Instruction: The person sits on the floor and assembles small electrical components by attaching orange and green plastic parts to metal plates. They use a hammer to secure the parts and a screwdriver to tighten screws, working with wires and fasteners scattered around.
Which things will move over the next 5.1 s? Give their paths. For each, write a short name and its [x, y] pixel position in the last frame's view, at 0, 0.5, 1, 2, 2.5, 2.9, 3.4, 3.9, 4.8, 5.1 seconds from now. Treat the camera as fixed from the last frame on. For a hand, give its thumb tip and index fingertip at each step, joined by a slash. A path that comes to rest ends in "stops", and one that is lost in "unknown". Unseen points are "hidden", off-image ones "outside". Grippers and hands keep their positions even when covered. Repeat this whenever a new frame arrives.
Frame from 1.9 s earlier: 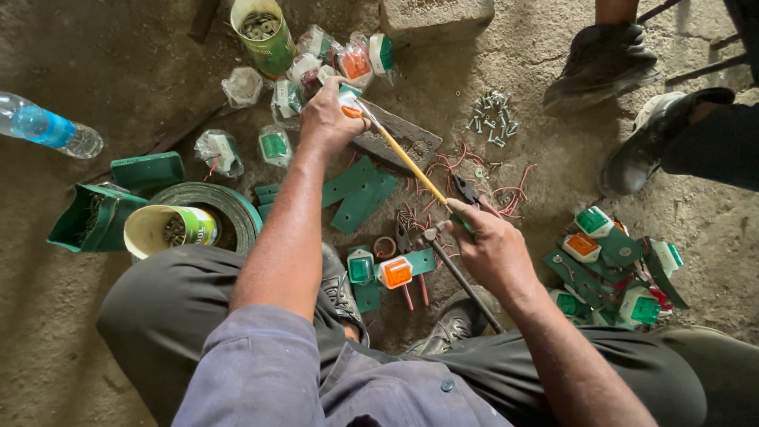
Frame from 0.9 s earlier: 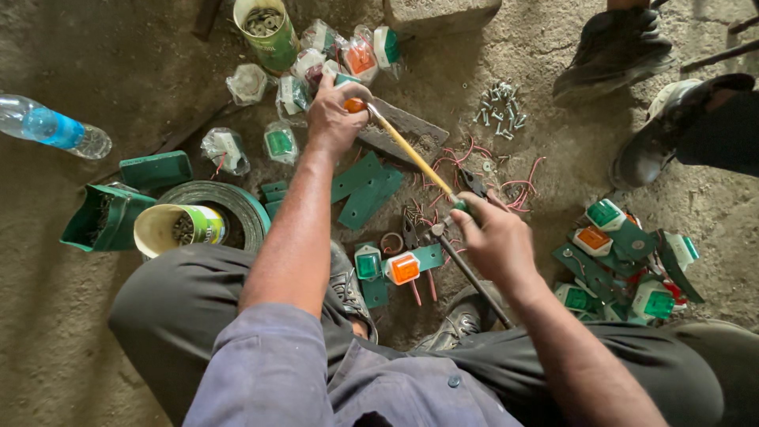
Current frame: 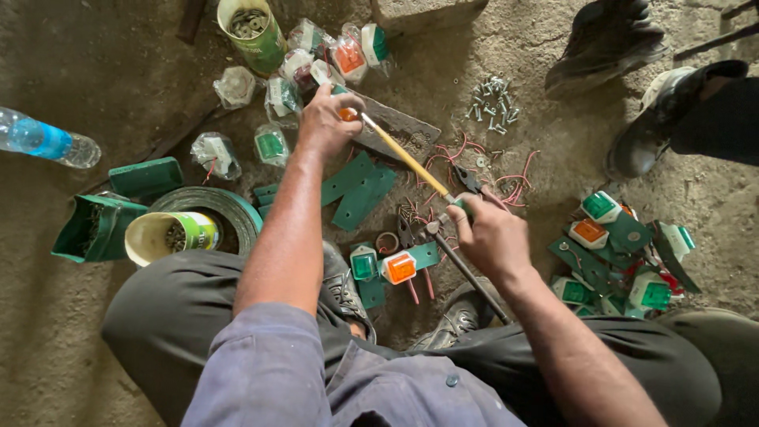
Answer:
long yellow-shafted screwdriver with green handle: [423, 174] [423, 177] [423, 177] [414, 185] [415, 184] [418, 186] [415, 190] [414, 192] [419, 186] [413, 193]
left hand: [359, 127]/[362, 110] [360, 131]/[346, 91] [356, 132]/[342, 105] [355, 137]/[343, 110] [355, 136]/[341, 111] [353, 139]/[344, 109] [354, 137]/[345, 107] [355, 137]/[344, 110] stops
right hand: [452, 210]/[457, 204] [458, 217]/[466, 197] [460, 218]/[467, 203] [448, 225]/[448, 215] [449, 222]/[447, 211] [454, 215]/[447, 220] [445, 219]/[440, 214] [442, 218]/[438, 211] [445, 220]/[446, 203] [450, 217]/[437, 210]

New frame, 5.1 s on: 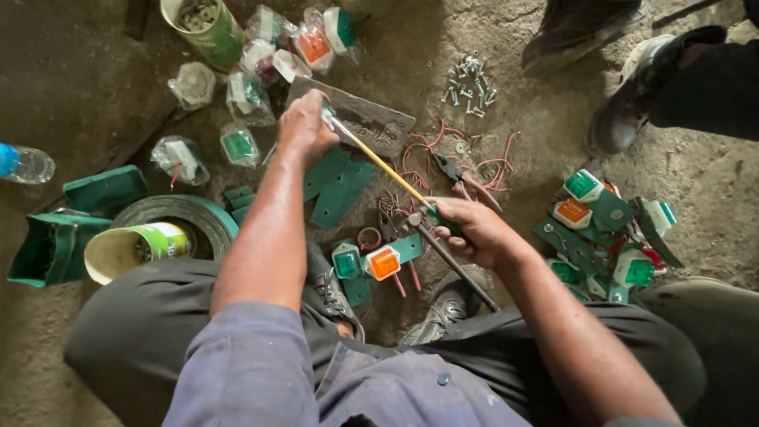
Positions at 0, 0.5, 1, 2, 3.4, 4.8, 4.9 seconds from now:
right hand: [438, 203]/[425, 196] [433, 209]/[416, 207] [434, 206]/[426, 201] [432, 203]/[437, 192] [435, 200]/[429, 213] [421, 205]/[420, 197] [418, 205]/[413, 201]

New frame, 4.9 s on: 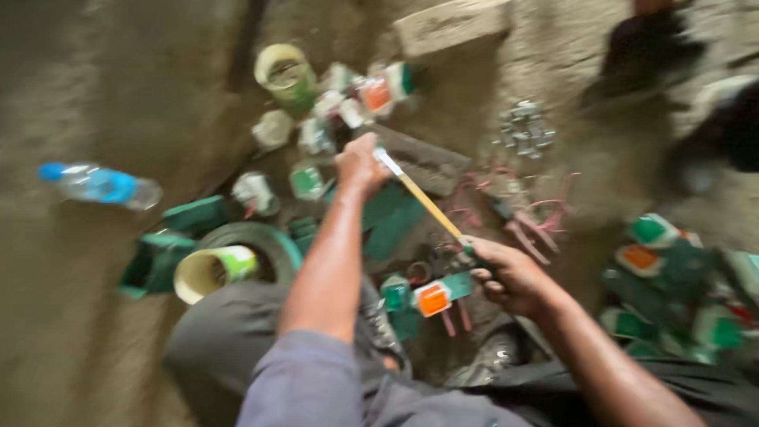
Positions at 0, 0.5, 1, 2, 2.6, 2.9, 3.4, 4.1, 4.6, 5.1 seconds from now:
long yellow-shafted screwdriver with green handle: [441, 218] [448, 226] [450, 214] [446, 216] [451, 214] [456, 207] [459, 207] [461, 202] [455, 207] [452, 216]
right hand: [468, 250]/[462, 245] [474, 251]/[468, 241] [475, 258]/[471, 235] [478, 247]/[474, 229] [481, 242]/[476, 231] [495, 250]/[481, 223] [491, 238]/[487, 216] [492, 237]/[482, 206] [487, 238]/[478, 224] [477, 239]/[468, 222]

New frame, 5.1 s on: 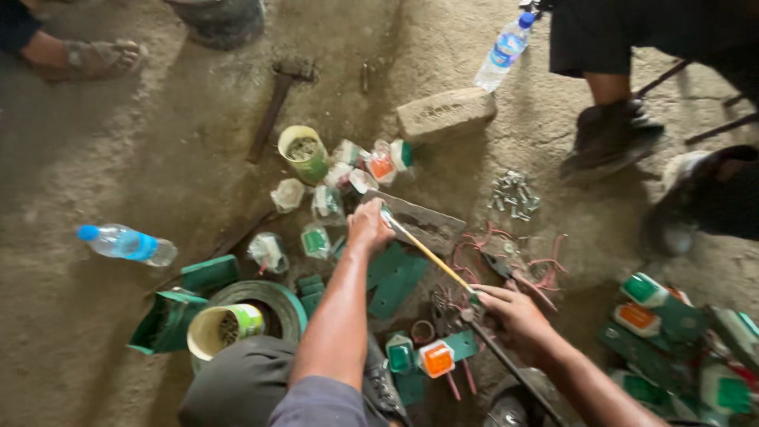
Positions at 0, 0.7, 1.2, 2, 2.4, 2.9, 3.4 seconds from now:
long yellow-shafted screwdriver with green handle: [453, 275] [454, 284] [450, 269] [520, 319] [519, 320] [519, 323] [519, 327]
orange and white light on green plate: [385, 216] [384, 220] [385, 216] [385, 243] [388, 235] [393, 245] [416, 269]
left hand: [386, 222]/[381, 203] [391, 232]/[383, 206] [388, 228]/[382, 206] [383, 228]/[394, 222] [378, 214]/[399, 209] [381, 228]/[404, 216] [402, 251]/[420, 237]
right hand: [478, 297]/[468, 281] [481, 296]/[467, 290] [481, 304]/[474, 284] [541, 341]/[540, 323] [441, 298]/[435, 278] [426, 259]/[421, 266] [437, 260]/[433, 260]

